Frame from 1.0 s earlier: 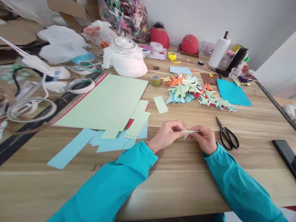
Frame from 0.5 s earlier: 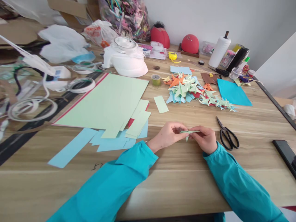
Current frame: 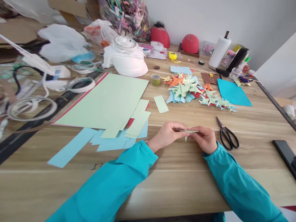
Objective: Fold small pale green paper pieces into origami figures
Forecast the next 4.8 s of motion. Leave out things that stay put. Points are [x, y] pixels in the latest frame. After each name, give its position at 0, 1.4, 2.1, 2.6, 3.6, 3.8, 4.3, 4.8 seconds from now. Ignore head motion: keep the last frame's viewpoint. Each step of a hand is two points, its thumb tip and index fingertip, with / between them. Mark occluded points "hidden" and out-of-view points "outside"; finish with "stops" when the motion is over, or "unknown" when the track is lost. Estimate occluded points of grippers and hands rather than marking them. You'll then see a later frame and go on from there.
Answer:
left hand: [192, 134]/[190, 136] [192, 131]/[191, 135] [190, 131]/[189, 134] [189, 131]/[189, 133] [187, 130]/[188, 134] [186, 130]/[187, 134] [186, 130]/[188, 133] [185, 130]/[184, 134]

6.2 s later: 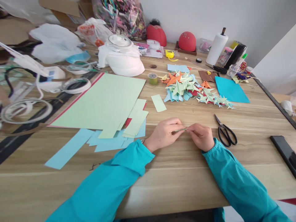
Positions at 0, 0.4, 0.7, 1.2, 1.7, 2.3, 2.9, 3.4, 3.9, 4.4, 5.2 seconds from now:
left hand: [184, 130]/[186, 130] [183, 129]/[184, 128] [184, 130]/[185, 131] [185, 132]/[185, 134] [184, 128]/[184, 132] [184, 127]/[182, 133] [184, 130]/[183, 135] [184, 129]/[182, 134] [184, 129]/[182, 134] [183, 128]/[180, 133] [186, 129]/[185, 131]
right hand: [189, 130]/[185, 132] [188, 129]/[187, 128] [187, 131]/[183, 130] [188, 133]/[184, 134] [188, 130]/[186, 133] [188, 127]/[188, 137] [186, 129]/[187, 136] [187, 128]/[188, 135] [188, 128]/[188, 135] [191, 126]/[191, 134] [186, 130]/[186, 128]

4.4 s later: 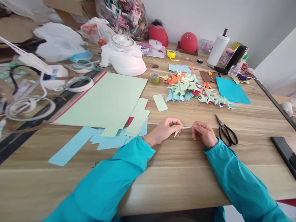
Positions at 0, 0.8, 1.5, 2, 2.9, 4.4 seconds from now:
pale green origami star: [180, 129] [184, 129] [186, 131] [187, 129] [188, 127] [188, 122]
left hand: [185, 127]/[182, 133] [188, 128]/[186, 131] [187, 128]/[186, 135] [187, 127]/[186, 132] [187, 128]/[185, 132] [191, 123]/[188, 121]
right hand: [192, 125]/[192, 133] [188, 130]/[187, 128] [188, 130]/[187, 132] [190, 128]/[189, 128] [189, 128]/[189, 128] [194, 122]/[197, 121]

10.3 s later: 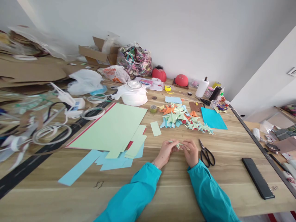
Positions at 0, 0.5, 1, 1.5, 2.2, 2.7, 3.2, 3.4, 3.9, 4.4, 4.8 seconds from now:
right hand: [183, 146]/[181, 144] [183, 146]/[181, 145] [184, 146]/[181, 147] [183, 146]/[181, 145] [183, 146]/[182, 147] [185, 145]/[188, 140] [181, 145]/[182, 149] [182, 145]/[184, 149] [183, 145]/[182, 148] [180, 147]/[182, 152] [180, 147]/[180, 153]

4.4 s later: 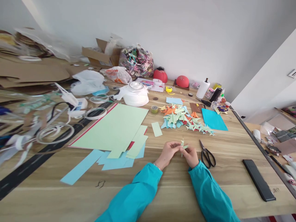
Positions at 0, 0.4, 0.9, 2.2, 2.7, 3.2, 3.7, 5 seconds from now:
right hand: [181, 148]/[183, 152] [181, 148]/[181, 154] [180, 149]/[182, 157] [181, 149]/[182, 154] [183, 147]/[185, 156] [186, 146]/[184, 156] [180, 150]/[184, 156] [188, 151]/[185, 151]

